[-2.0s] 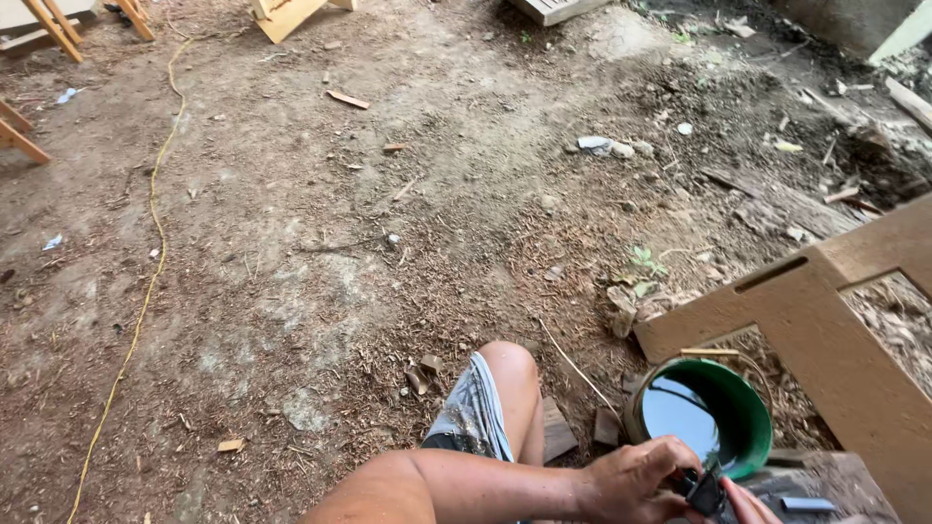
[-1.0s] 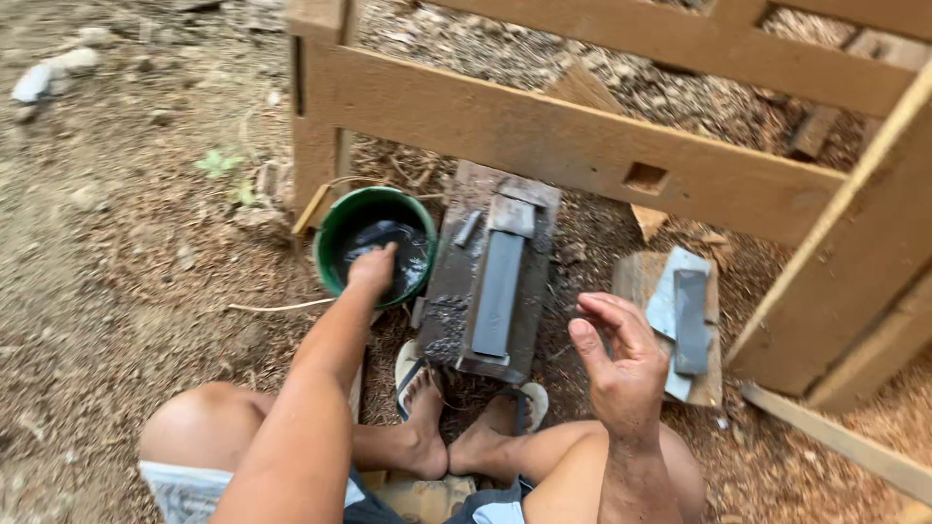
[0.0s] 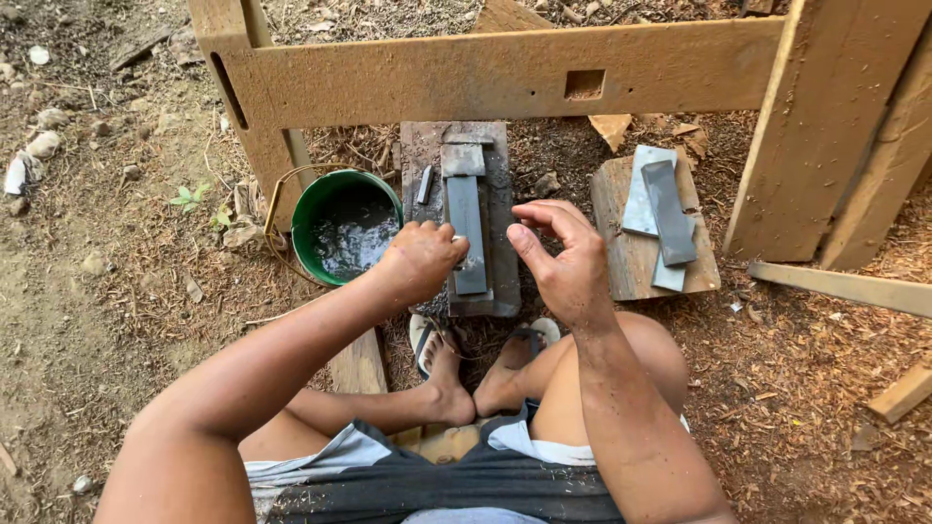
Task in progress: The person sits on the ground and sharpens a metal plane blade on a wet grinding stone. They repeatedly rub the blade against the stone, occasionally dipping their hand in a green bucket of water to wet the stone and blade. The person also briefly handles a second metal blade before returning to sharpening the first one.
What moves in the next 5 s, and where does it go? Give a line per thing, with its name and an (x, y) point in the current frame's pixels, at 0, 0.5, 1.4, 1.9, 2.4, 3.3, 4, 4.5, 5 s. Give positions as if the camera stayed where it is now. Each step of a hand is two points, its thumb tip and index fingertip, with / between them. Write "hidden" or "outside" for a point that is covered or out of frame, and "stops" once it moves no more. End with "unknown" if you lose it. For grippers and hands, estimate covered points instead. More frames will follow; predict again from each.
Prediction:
metal plane blade in holder: (459, 250) (439, 269) (402, 303) (395, 307) (411, 266) hidden hidden hidden hidden
worn dark gray whetstone: (668, 213) (668, 213) (668, 213) (668, 213) (668, 213) (631, 193) (466, 190) (440, 181) (446, 182)
left hand: (435, 265)/(451, 247) (443, 203)/(455, 186) (401, 322)/(391, 297) (395, 336)/(383, 312) (418, 302)/(407, 275) (431, 237)/(424, 214) (440, 219)/(425, 184) (442, 219)/(434, 195) (443, 219)/(436, 195)
right hand: (513, 229)/(517, 211) (516, 228)/(519, 211) (440, 306)/(457, 252) (447, 275)/(455, 237) (455, 254)/(472, 229) (631, 207)/(645, 198) (491, 236)/(493, 189) (470, 230)/(467, 180) (475, 228)/(470, 179)

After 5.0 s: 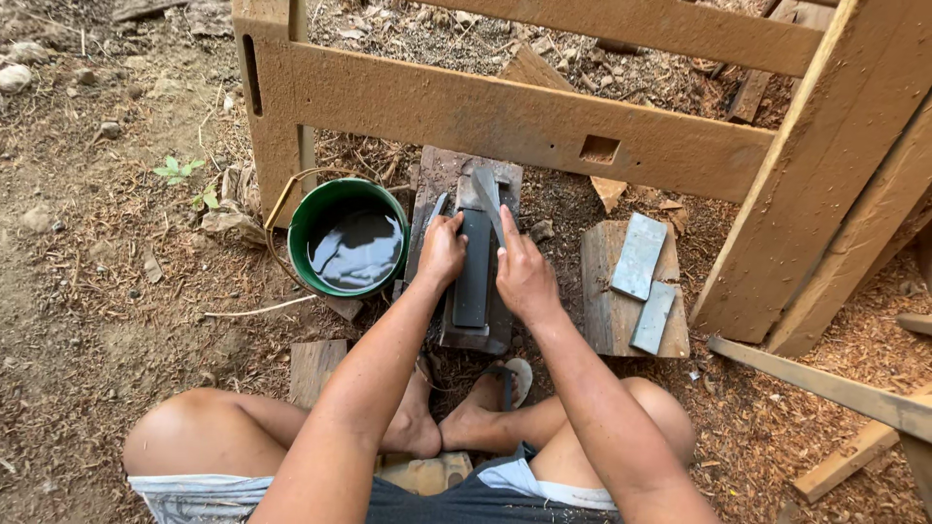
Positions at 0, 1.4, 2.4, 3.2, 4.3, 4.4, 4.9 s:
metal plane blade in holder: hidden hidden (434, 282) (430, 274) (475, 252) (490, 262) (503, 250)
worn dark gray whetstone: (489, 205) (524, 196) (641, 242) (652, 281) (655, 260) stops
left hand: (462, 238)/(459, 214) (475, 242)/(458, 216) (445, 271)/(432, 232) (421, 287)/(407, 276) (436, 268)/(441, 254) (450, 270)/(461, 254) (472, 267)/(483, 243)
right hand: (503, 253)/(509, 207) (525, 241)/(538, 196) (625, 264)/(654, 259) (625, 253)/(651, 236) (479, 290)/(490, 255) (470, 306)/(482, 280) (486, 272)/(489, 220)

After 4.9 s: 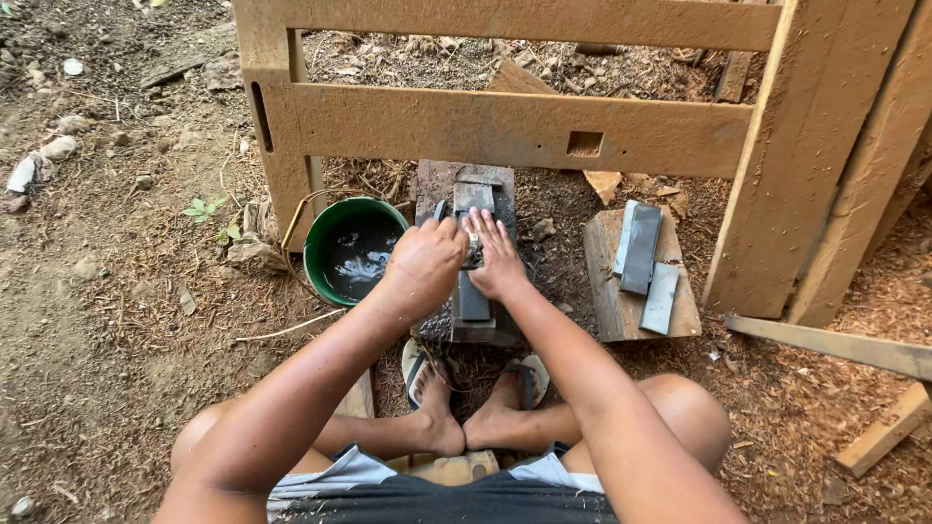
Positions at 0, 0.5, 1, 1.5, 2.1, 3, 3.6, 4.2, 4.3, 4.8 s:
metal plane blade in holder: (470, 247) (463, 296) (457, 305) (453, 302) (455, 263) (463, 230) (472, 299) (473, 269) (476, 227) (474, 246)
left hand: (444, 267)/(453, 243) (441, 298)/(445, 287) (446, 316)/(439, 292) (447, 299)/(440, 278) (449, 280)/(437, 265) (457, 265)/(454, 250) (470, 294)/(475, 281) (473, 278)/(477, 262) (474, 260)/(474, 243) (472, 262)/(476, 247)
right hand: (467, 273)/(464, 223) (480, 316)/(480, 284) (472, 324)/(477, 296) (468, 292)/(466, 274) (467, 279)/(465, 258) (480, 267)/(477, 247) (484, 299)/(478, 279) (490, 283)/(484, 266) (488, 261)/(487, 244) (485, 267)/(484, 251)

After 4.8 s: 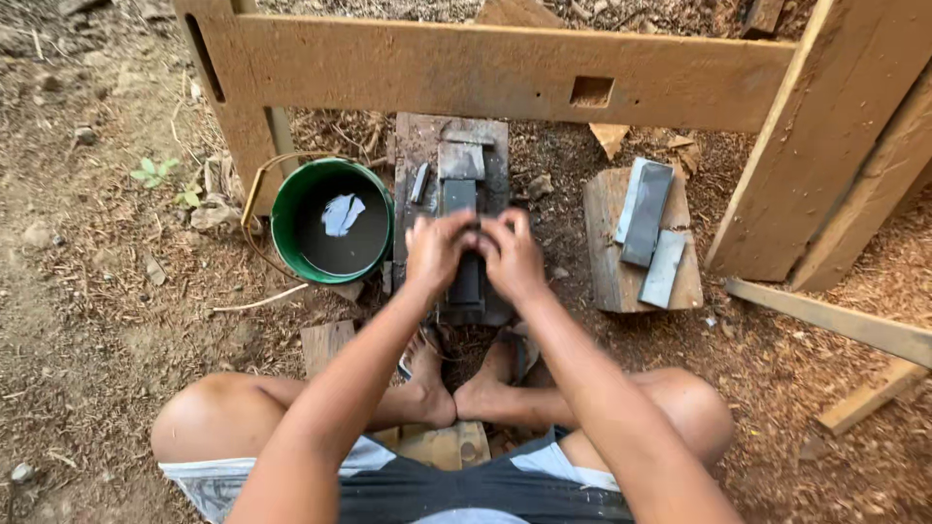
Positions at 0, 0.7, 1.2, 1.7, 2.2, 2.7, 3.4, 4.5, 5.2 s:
metal plane blade in holder: (472, 233) (469, 242) (469, 209) (469, 227) (460, 278) (454, 309) (448, 218) (450, 280) (447, 270)
left hand: (469, 250)/(473, 234) (459, 252)/(471, 245) (461, 243)/(470, 227) (460, 253)/(467, 238) (452, 278)/(446, 257) (448, 299)/(434, 276) (442, 254)/(428, 236) (446, 286)/(433, 268) (443, 270)/(428, 252)
right hand: (484, 255)/(482, 237) (486, 264)/(481, 249) (482, 250)/(481, 233) (481, 257)/(479, 236) (476, 282)/(482, 257) (466, 294)/(467, 263) (460, 253)/(467, 227) (461, 284)/(463, 260) (460, 268)/(464, 242)

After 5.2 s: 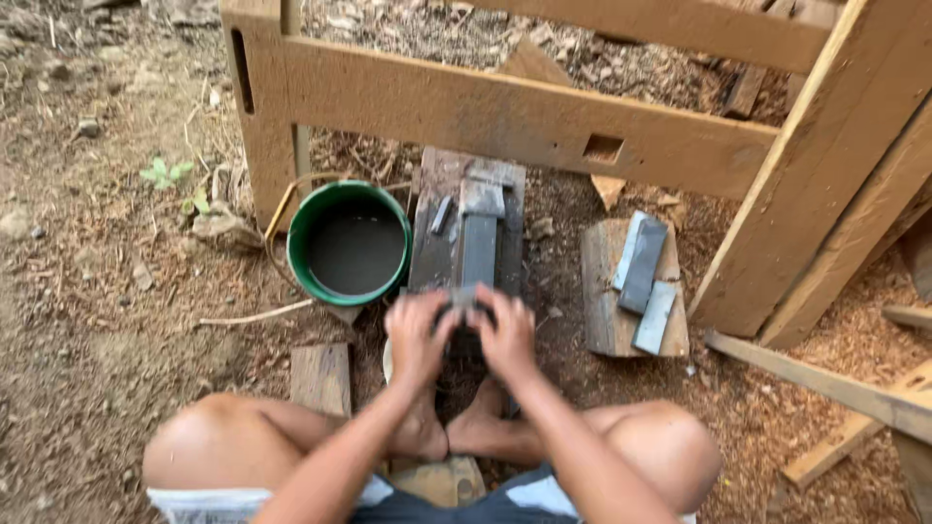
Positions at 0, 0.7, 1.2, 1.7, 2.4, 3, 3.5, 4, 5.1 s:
metal plane blade in holder: (462, 301) (473, 243) (473, 258) (480, 307) (486, 255) (481, 313) (479, 344) (483, 326) (477, 262)
left hand: (459, 301)/(445, 282) (463, 277)/(456, 260) (475, 286)/(472, 268) (481, 317)/(478, 297) (480, 282)/(482, 269) (480, 308)/(483, 295) (482, 318)/(485, 301) (477, 310)/(482, 299) (465, 294)/(457, 275)
right hand: (473, 300)/(480, 276) (483, 278)/(491, 258) (490, 292)/(483, 274) (489, 317)/(486, 298) (493, 289)/(492, 275) (489, 316)/(486, 299) (489, 325)/(482, 307) (489, 321)/(485, 304) (485, 295)/(493, 272)

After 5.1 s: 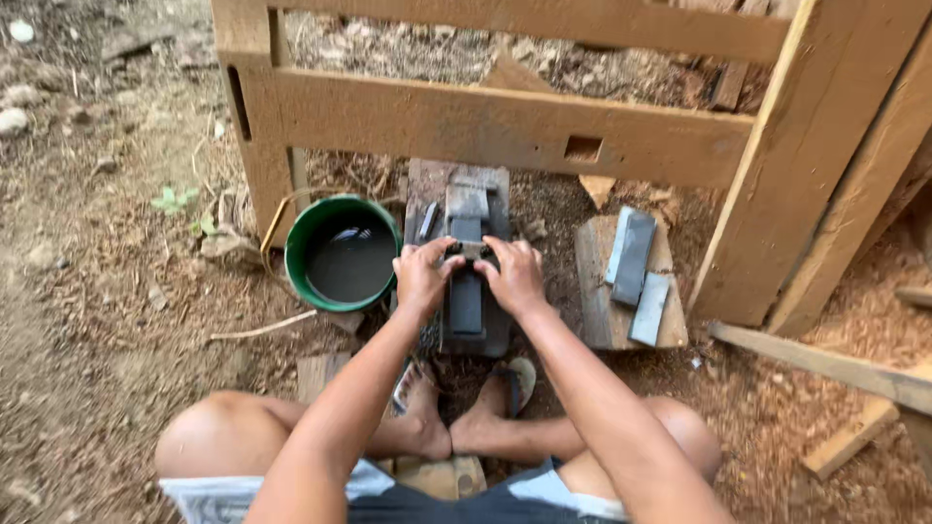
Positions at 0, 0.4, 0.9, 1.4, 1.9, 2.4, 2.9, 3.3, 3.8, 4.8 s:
metal plane blade in holder: (469, 252) (460, 228) (456, 251) (455, 310) (459, 326) (460, 306) (458, 269) (458, 290) (462, 257) (478, 242)
left hand: (458, 283)/(450, 265) (452, 264)/(441, 248) (452, 283)/(441, 264) (454, 307)/(442, 284) (457, 316)/(444, 295) (456, 298)/(444, 278) (451, 287)/(442, 270) (453, 293)/(440, 277) (451, 288)/(450, 269) (467, 268)/(468, 253)
right hand: (478, 283)/(485, 261) (472, 264)/(476, 241) (467, 282)/(470, 261) (466, 301)/(469, 278) (467, 305)/(471, 285) (469, 299)/(475, 277) (466, 283)/(470, 264) (466, 294)/(471, 278) (474, 281)/(478, 265) (485, 274)/(484, 258)

